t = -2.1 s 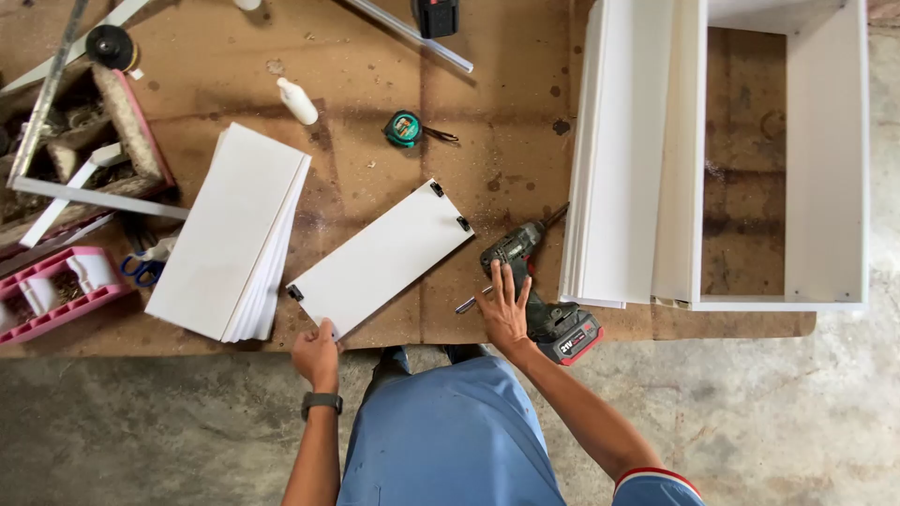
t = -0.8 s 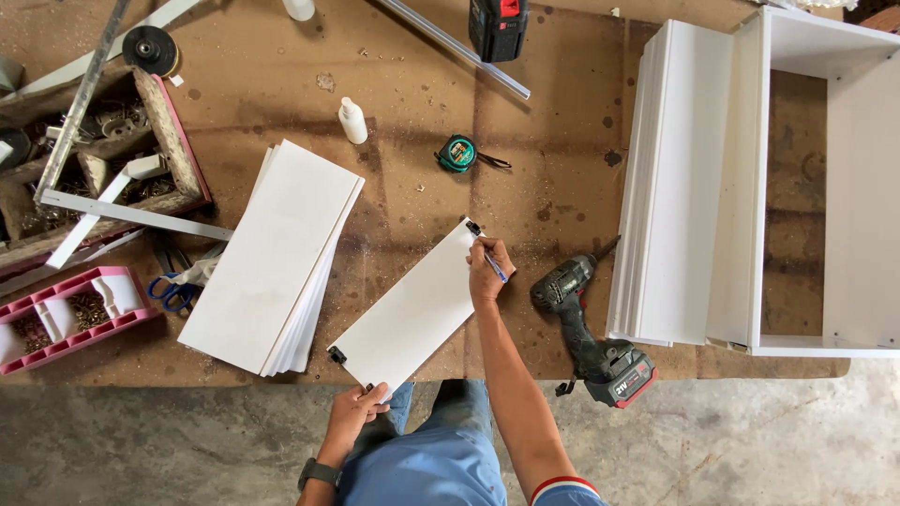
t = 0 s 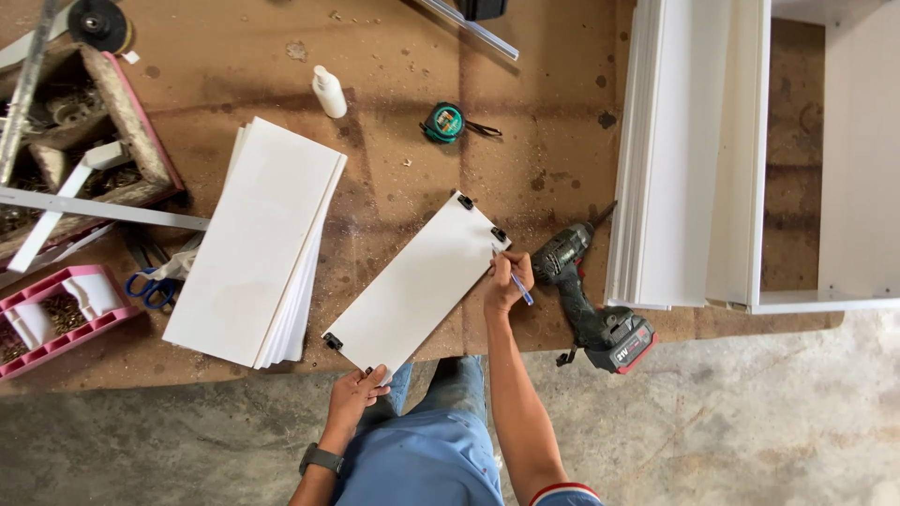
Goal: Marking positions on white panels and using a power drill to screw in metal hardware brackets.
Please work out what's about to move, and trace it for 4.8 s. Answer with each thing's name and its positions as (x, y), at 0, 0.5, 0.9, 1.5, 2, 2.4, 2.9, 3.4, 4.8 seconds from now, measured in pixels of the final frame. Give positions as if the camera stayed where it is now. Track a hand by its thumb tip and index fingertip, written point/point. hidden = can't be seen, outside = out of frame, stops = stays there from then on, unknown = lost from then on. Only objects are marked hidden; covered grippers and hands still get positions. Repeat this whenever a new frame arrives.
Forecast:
blue ballpoint pen: (515, 278) (520, 270) (523, 267) (383, 340) (379, 356) (386, 348) (431, 345) (434, 345) hidden
white panel with four black brackets: (416, 287) (417, 284) (415, 283) (414, 287) (413, 301) (426, 302) (434, 292) (437, 292) (519, 275)
left hand: (382, 368)/(384, 378) (381, 368)/(382, 379) (380, 365)/(381, 376) (387, 368)/(391, 374) (390, 374)/(391, 383) (394, 366)/(398, 373) (388, 361)/(393, 349) (393, 358)/(392, 348) (471, 335)/(481, 329)
right hand: (503, 255)/(502, 258) (506, 247)/(505, 250) (505, 247)/(502, 250) (360, 335)/(359, 334) (356, 354)/(355, 351) (364, 347)/(366, 345) (412, 355)/(414, 353) (415, 357)/(415, 353) (494, 301)/(488, 280)

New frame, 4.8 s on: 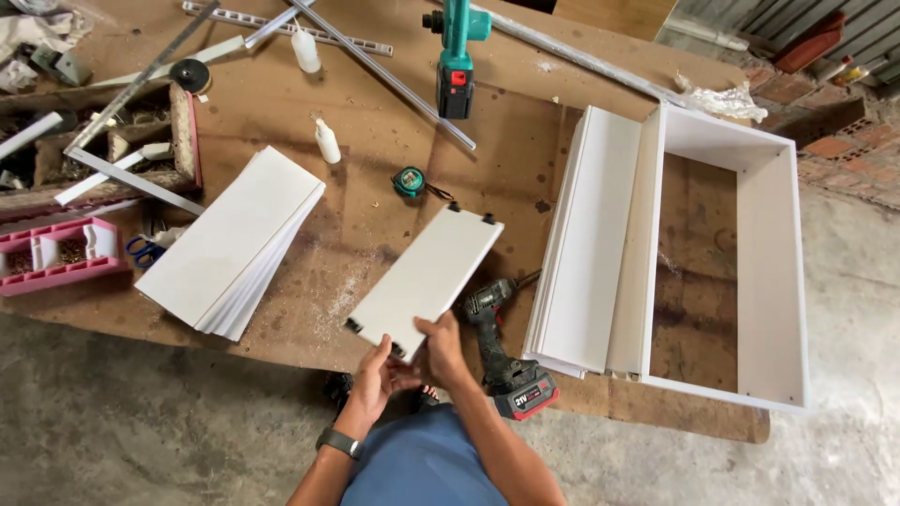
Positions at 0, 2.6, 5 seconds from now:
dark cordless drill: (496, 340) (428, 346) hidden
white panel with four black brackets: (426, 281) (548, 158) (548, 158)
left hand: (381, 338)/(397, 343) (116, 250)/(119, 249) (89, 190)/(87, 188)
right hand: (413, 318)/(416, 304) (406, 409)/(423, 368) unknown

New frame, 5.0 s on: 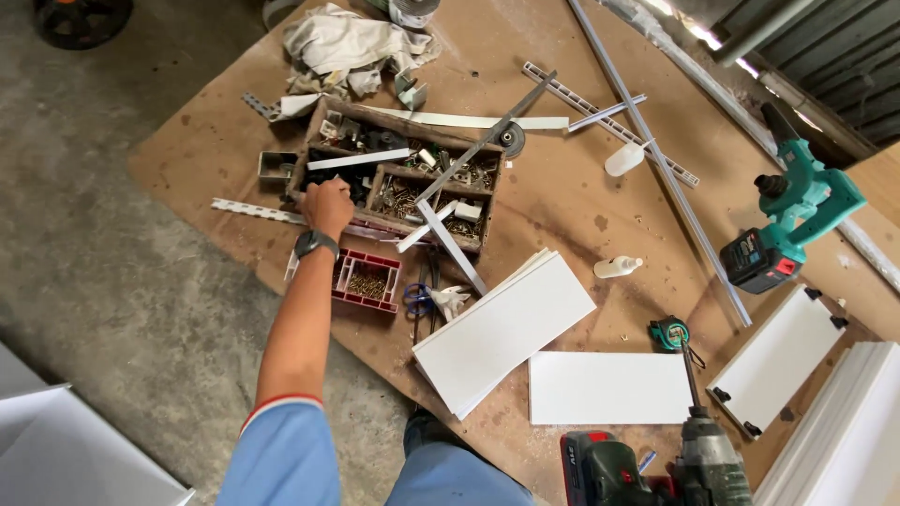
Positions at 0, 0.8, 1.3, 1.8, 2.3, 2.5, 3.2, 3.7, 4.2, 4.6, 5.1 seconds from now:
dark cordless drill: hidden outside outside outside outside (655, 499) (649, 493) (636, 476) (631, 474) stops
plain white panel: (609, 388) (609, 388) (627, 427) (622, 427) (612, 412) (614, 412) (624, 412) (638, 428) (642, 425) stops
small black bracket: hidden (531, 422) (541, 425) (548, 435) stops
left hand: (347, 194)/(345, 190) (534, 423)/(525, 414) (552, 431)/(537, 430) (554, 435)/(542, 436) (552, 431)/(543, 436) (552, 433)/(542, 436) (552, 429)/(542, 433) (556, 431)/(545, 437) (557, 429)/(547, 434) stops

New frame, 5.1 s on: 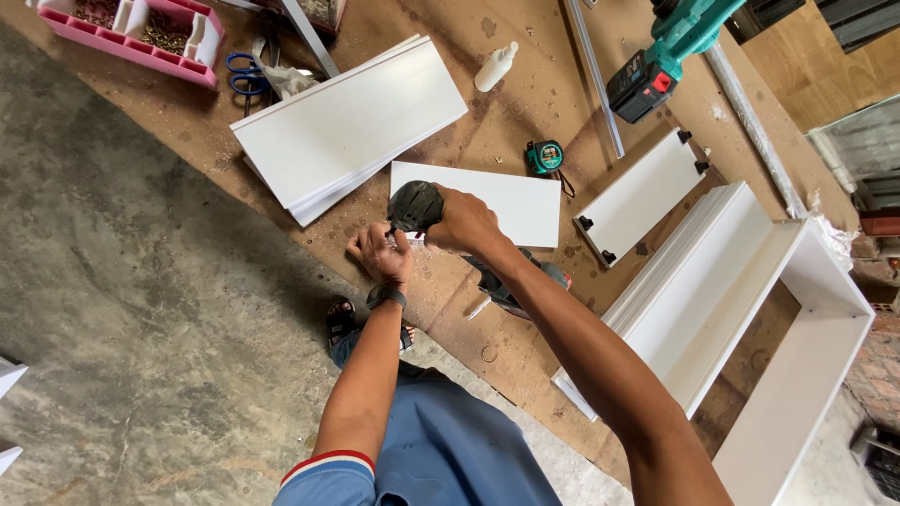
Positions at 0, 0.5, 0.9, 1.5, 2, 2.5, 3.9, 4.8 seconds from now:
dark cordless drill: (450, 232) (453, 215) (507, 277) (411, 279) (389, 315) (413, 351) (344, 274) (413, 348)
plain white panel: (478, 204) (474, 205) (457, 194) stops
small black bracket: (392, 232) (386, 226) (374, 213) stops
left hand: (398, 225)/(390, 230) (392, 223)/(383, 231) (258, 167)/(255, 160) (167, 50)/(155, 49) (291, 139)/(302, 141) (337, 204)/(351, 216) (150, 16)/(132, 15) (337, 193)/(341, 202)
right hand: (435, 246)/(426, 200) (445, 235)/(430, 189) (487, 289)/(504, 253) (394, 284)/(433, 252) (362, 336)/(426, 288) (394, 378)/(429, 331) (317, 288)/(382, 242) (392, 372)/(437, 320)

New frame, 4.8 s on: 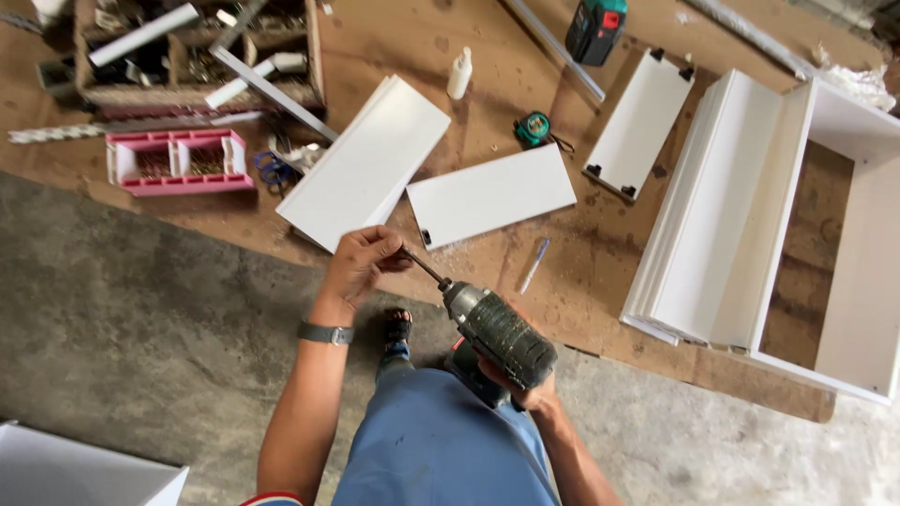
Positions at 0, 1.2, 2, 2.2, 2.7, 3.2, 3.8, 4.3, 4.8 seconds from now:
dark cordless drill: (494, 340) (502, 283) (479, 264) (478, 265) (479, 262) (476, 261) (474, 261) (494, 244) (484, 286)
plain white panel: (491, 195) (497, 203) (494, 198) (496, 198) (496, 195) (496, 196) (498, 196) (508, 210) (508, 210)
left hand: (390, 236)/(395, 241) (439, 243)/(426, 253) (433, 239)/(426, 250) (431, 238)/(426, 249) (422, 242)/(425, 247) (425, 239)/(425, 247) (425, 236)/(424, 246) (388, 238)/(384, 242) (215, 174)/(214, 174)
right hand: (483, 365)/(505, 311) (480, 290)/(482, 268) (465, 276)/(463, 250) (467, 277)/(463, 247) (467, 276)/(464, 244) (464, 273)/(458, 242) (466, 277)/(453, 240) (480, 261)/(481, 211) (472, 290)/(486, 266)

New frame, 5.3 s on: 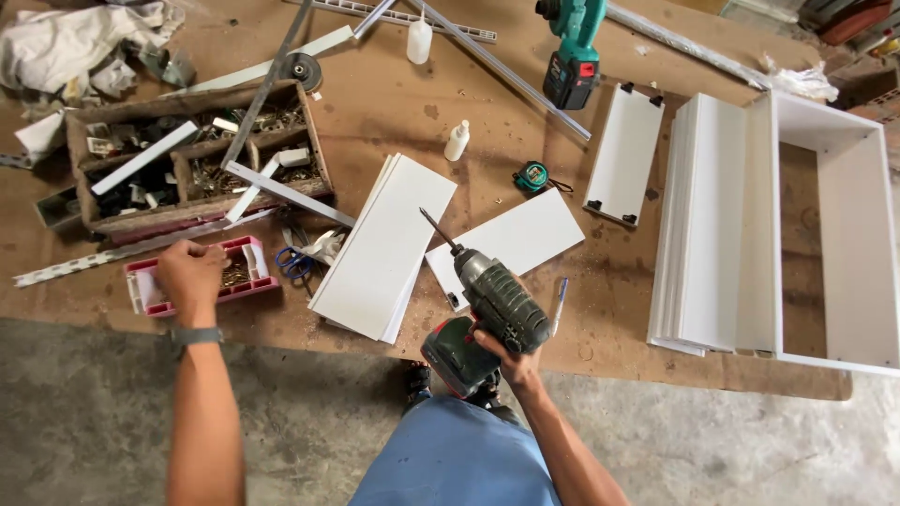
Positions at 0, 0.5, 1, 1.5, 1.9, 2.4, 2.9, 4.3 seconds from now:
dark cordless drill: (489, 315) (501, 339) (490, 327) (457, 259) (453, 289) (497, 304) (500, 300) (568, 293)
left hand: (223, 246)/(217, 254) (142, 264)/(142, 272) (241, 267)/(238, 266) (239, 265)/(228, 268) (286, 212)/(292, 216) (380, 197)/(385, 207) (392, 214)/(395, 220) (460, 304)/(452, 300)
right hand: (478, 335)/(489, 306) (483, 358)/(489, 332) (474, 348)/(482, 321) (439, 278)/(470, 227) (442, 313)/(447, 283) (485, 329)/(499, 261) (493, 322)/(502, 258) (555, 314)/(578, 258)

